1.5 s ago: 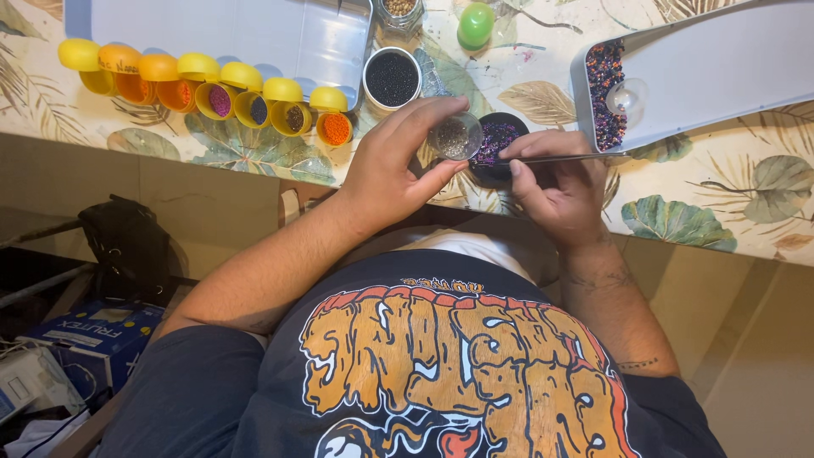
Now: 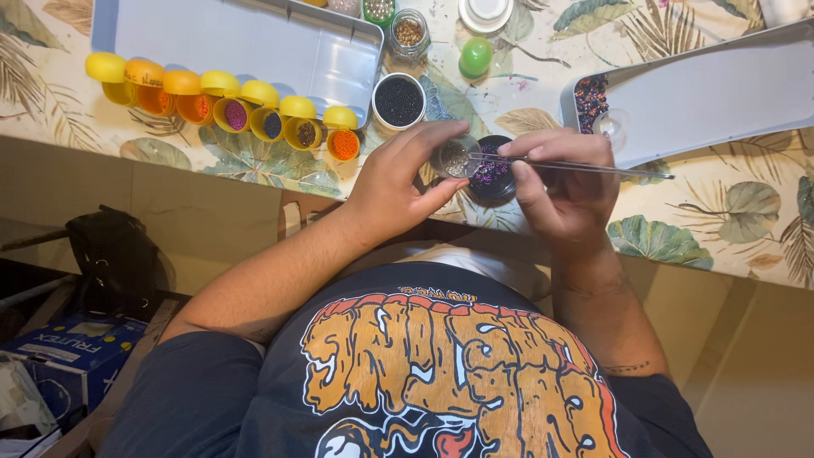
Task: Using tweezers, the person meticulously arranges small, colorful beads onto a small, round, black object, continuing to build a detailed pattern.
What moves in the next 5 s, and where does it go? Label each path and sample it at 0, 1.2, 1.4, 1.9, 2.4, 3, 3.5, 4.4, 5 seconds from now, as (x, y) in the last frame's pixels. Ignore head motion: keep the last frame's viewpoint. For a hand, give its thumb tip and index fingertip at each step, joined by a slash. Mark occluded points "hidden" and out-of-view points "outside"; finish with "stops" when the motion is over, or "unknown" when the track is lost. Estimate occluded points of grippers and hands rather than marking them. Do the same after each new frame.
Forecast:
metal tweezers: (570, 167) (532, 184) (530, 186) (583, 183) (578, 181) (552, 178) (534, 183) (599, 180) (584, 176)
right hand: (514, 159)/(534, 155) (492, 179)/(502, 178) (485, 183)/(497, 179) (531, 171)/(550, 171) (523, 176)/(544, 170) (507, 173)/(520, 174) (492, 179)/(503, 178) (550, 169)/(567, 171) (536, 168)/(555, 169)

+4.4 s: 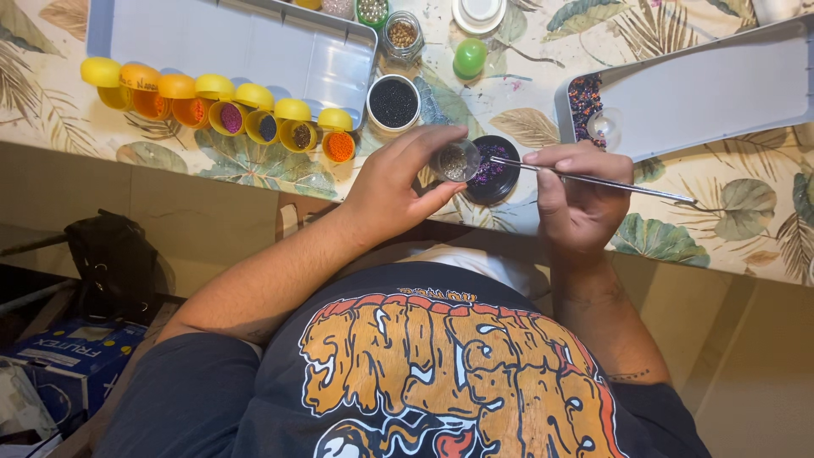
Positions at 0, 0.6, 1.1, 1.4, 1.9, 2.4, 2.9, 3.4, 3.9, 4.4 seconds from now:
metal tweezers: (593, 179) (578, 175) (546, 171) (542, 168) (574, 172) (564, 185) (568, 173) (566, 184) (555, 178) (554, 172)
small clear cup of silver beads: (455, 160) (450, 155) (450, 156) (449, 156) (454, 159) (452, 160) (443, 150) (459, 155) (448, 156) (439, 154)
left hand: (465, 180)/(465, 128) (459, 176)/(457, 121) (460, 177)/(456, 121) (459, 177)/(457, 122) (464, 179)/(462, 123) (464, 181)/(463, 125) (452, 174)/(448, 117) (465, 180)/(465, 123) (455, 178)/(454, 125) (447, 177)/(445, 123)
right hand: (544, 169)/(560, 171) (531, 168)/(549, 168) (505, 159)/(517, 160) (502, 159)/(514, 157) (529, 158)/(544, 158) (512, 174)/(531, 172) (529, 168)/(546, 162) (533, 181)/(547, 173) (525, 170)/(537, 165) (524, 153)/(535, 151)

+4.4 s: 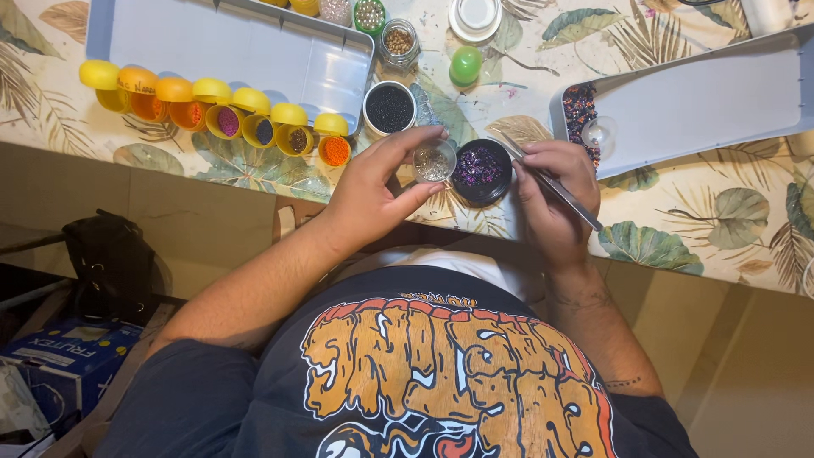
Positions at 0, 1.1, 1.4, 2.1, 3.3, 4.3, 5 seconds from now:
metal tweezers: (547, 179) (544, 176) (531, 180) (528, 174) (525, 180) (569, 176) (557, 171)
right hand: (517, 160)/(528, 158) (507, 171)/(527, 164) (493, 173)/(510, 171) (488, 169)/(504, 164) (486, 173)/(500, 170) (530, 171)/(556, 171) (524, 168)/(545, 165)

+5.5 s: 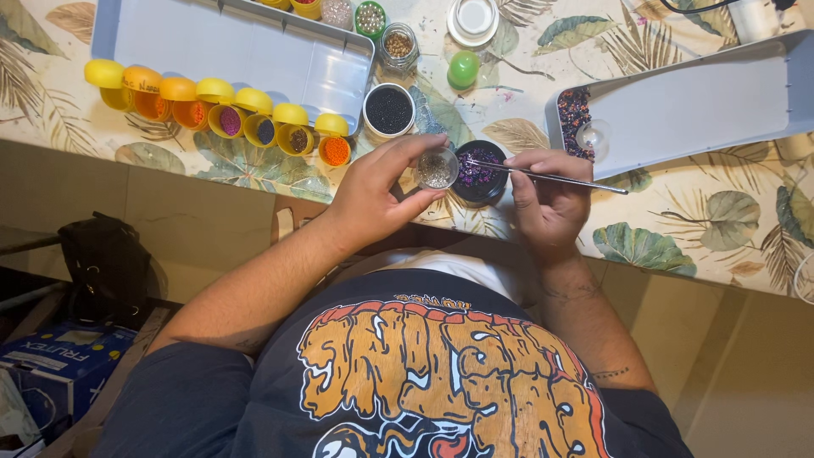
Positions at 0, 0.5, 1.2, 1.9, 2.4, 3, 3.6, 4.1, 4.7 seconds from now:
metal tweezers: (547, 176) (547, 173) (536, 181) (528, 175) (548, 186) (552, 179) (529, 170) (532, 171) (531, 181)
right hand: (517, 169)/(537, 171) (517, 166)/(536, 168) (508, 171)/(525, 174) (497, 167)/(511, 166) (516, 177)/(536, 178) (522, 173)/(541, 173) (503, 164)/(518, 164) (502, 164)/(516, 164) (500, 175)/(519, 174)

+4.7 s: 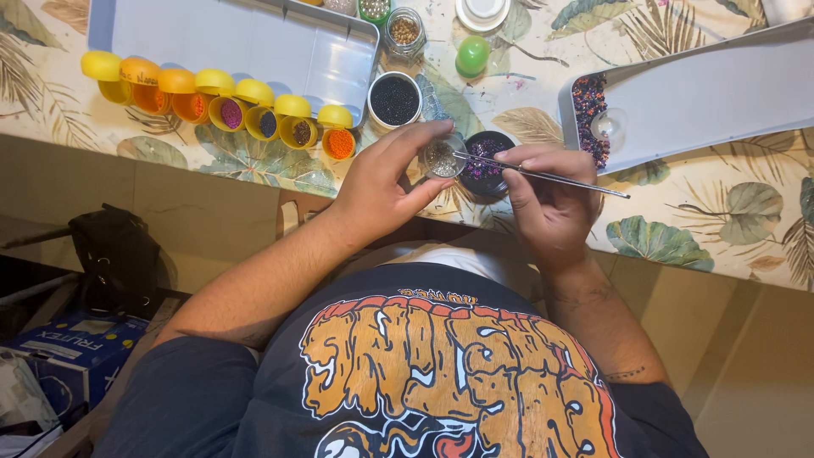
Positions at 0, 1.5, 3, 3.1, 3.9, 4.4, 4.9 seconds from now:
metal tweezers: (542, 174) (552, 162) (561, 167) (559, 168) (541, 168) (546, 170) (533, 187)
right hand: (509, 168)/(529, 167) (526, 154)/(541, 157) (532, 156)/(550, 159) (528, 156)/(545, 161) (505, 159)/(519, 161) (509, 159)/(524, 161) (492, 177)/(512, 176)

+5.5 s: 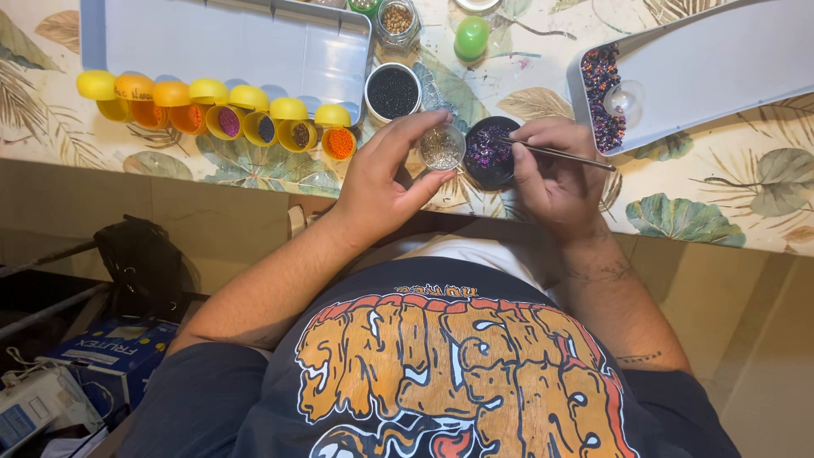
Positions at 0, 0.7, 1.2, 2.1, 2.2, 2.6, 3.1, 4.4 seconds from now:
metal tweezers: (553, 153) (556, 152) (554, 171) (547, 153) (549, 156) (543, 160) (568, 169) (559, 157)
right hand: (516, 143)/(532, 144) (517, 141)/(531, 143) (512, 164)/(539, 160) (508, 145)/(522, 146) (509, 147)/(524, 148) (504, 148)/(516, 150) (534, 158)/(552, 159) (527, 147)/(543, 148)

